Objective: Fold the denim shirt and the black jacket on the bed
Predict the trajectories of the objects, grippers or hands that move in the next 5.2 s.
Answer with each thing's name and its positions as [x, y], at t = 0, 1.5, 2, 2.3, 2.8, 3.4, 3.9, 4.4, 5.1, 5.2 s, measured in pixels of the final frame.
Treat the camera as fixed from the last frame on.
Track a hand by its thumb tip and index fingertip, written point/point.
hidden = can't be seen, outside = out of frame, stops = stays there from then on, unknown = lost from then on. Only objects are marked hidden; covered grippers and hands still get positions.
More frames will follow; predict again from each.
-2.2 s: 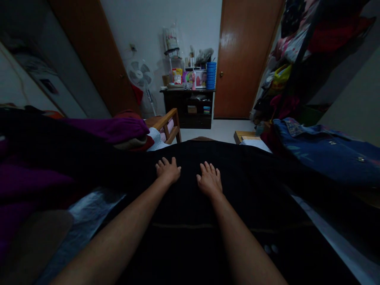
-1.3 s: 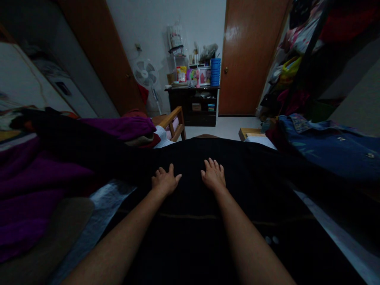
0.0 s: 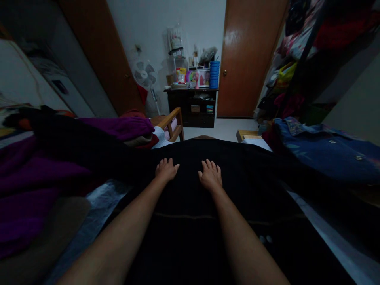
left hand: [178, 164]/[171, 160] [202, 176]/[193, 165] [200, 176]/[193, 167] [207, 200]/[209, 190] [181, 228]/[175, 205] [180, 230]/[173, 206] [180, 237]/[177, 212] outside/[204, 249] outside/[200, 251] outside/[200, 252]
right hand: [199, 172]/[203, 161] [216, 172]/[221, 164] [230, 186]/[238, 177] [212, 204]/[214, 190] [220, 215]/[227, 199] [213, 239]/[224, 214] [234, 270]/[244, 237] outside/[217, 260] outside/[248, 263] outside/[234, 266]

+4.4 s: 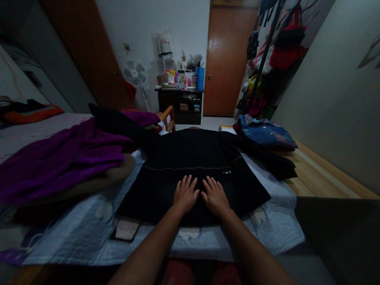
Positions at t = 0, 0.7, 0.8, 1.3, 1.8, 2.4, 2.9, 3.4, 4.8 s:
right hand: [202, 193]/[203, 181] [212, 192]/[217, 181] [208, 194]/[211, 182] [228, 184]/[224, 178] [238, 179]/[236, 179] [236, 177]/[238, 175] [245, 170]/[245, 171] [238, 177]/[240, 176] [243, 177]/[240, 177]

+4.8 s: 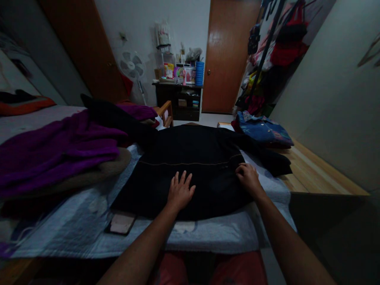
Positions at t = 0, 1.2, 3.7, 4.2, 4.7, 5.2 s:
black jacket: [189, 164] [189, 164] [183, 165] [183, 166] [181, 166] [178, 168]
left hand: [194, 186]/[191, 175] [194, 187]/[191, 174] [221, 163]/[220, 147] [200, 145]/[200, 146] [163, 130]/[168, 128] [139, 153]/[146, 147]
right hand: [239, 173]/[236, 173] [207, 188]/[211, 176] unknown

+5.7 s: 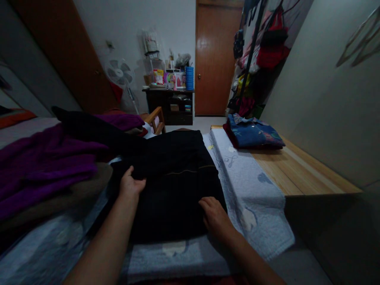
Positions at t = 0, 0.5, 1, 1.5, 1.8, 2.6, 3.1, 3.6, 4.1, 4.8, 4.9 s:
left hand: [134, 167]/[136, 163] [163, 164]/[164, 163] [205, 161]/[201, 157] [200, 168]/[203, 158] [197, 168]/[201, 162] [202, 168]/[207, 171] [202, 171]/[205, 174] [195, 177]/[201, 168] [202, 185]/[204, 173] [198, 179]/[201, 178] [198, 178]/[201, 178]
right hand: [207, 214]/[197, 205] [206, 208]/[196, 201] [203, 211]/[192, 207] [206, 210]/[202, 194] [204, 213]/[200, 198] [209, 184]/[207, 172] [208, 187]/[205, 174] [202, 190]/[198, 180] [213, 182]/[207, 179] [212, 178]/[209, 177] [212, 178]/[209, 177]

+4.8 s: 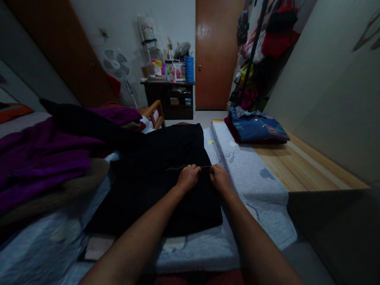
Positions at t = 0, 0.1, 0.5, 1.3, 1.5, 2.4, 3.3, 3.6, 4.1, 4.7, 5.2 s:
black jacket: [164, 172] [164, 172] [165, 172] [165, 172] [164, 172] [164, 171] [164, 167] [164, 167] [168, 166] stops
left hand: [198, 174]/[201, 173] [198, 174]/[201, 174] [196, 178]/[200, 175] [189, 189]/[190, 178] [190, 193]/[192, 184] [155, 169]/[158, 155] [173, 148]/[179, 141] [189, 136]/[191, 130] [199, 131]/[195, 126] [199, 130]/[199, 124] [203, 138]/[202, 133]
right hand: [212, 173]/[209, 172] [213, 173]/[209, 173] [215, 172]/[211, 172] [216, 176]/[211, 170] [201, 182]/[200, 170] [193, 164]/[196, 155] [196, 149]/[196, 144] [193, 152]/[195, 146] [194, 152]/[197, 145] stops

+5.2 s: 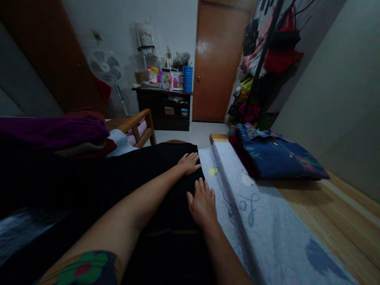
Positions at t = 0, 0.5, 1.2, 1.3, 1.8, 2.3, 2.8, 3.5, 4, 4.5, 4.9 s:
black jacket: [147, 217] [147, 215] [146, 216] [145, 217] [143, 219] [132, 230] [114, 245] [111, 267] outside outside outside
left hand: [202, 165]/[200, 157] [201, 160]/[202, 153] [198, 157]/[198, 150] [198, 162]/[199, 155] [197, 175]/[199, 166] [185, 202]/[192, 188] [186, 205]/[192, 191] outside outside outside outside
right hand: [189, 193]/[196, 181] [189, 194]/[196, 181] [189, 194]/[197, 181] [189, 194]/[197, 181] [189, 194]/[198, 181] [190, 202]/[195, 189] outside/[188, 245] outside outside outside outside

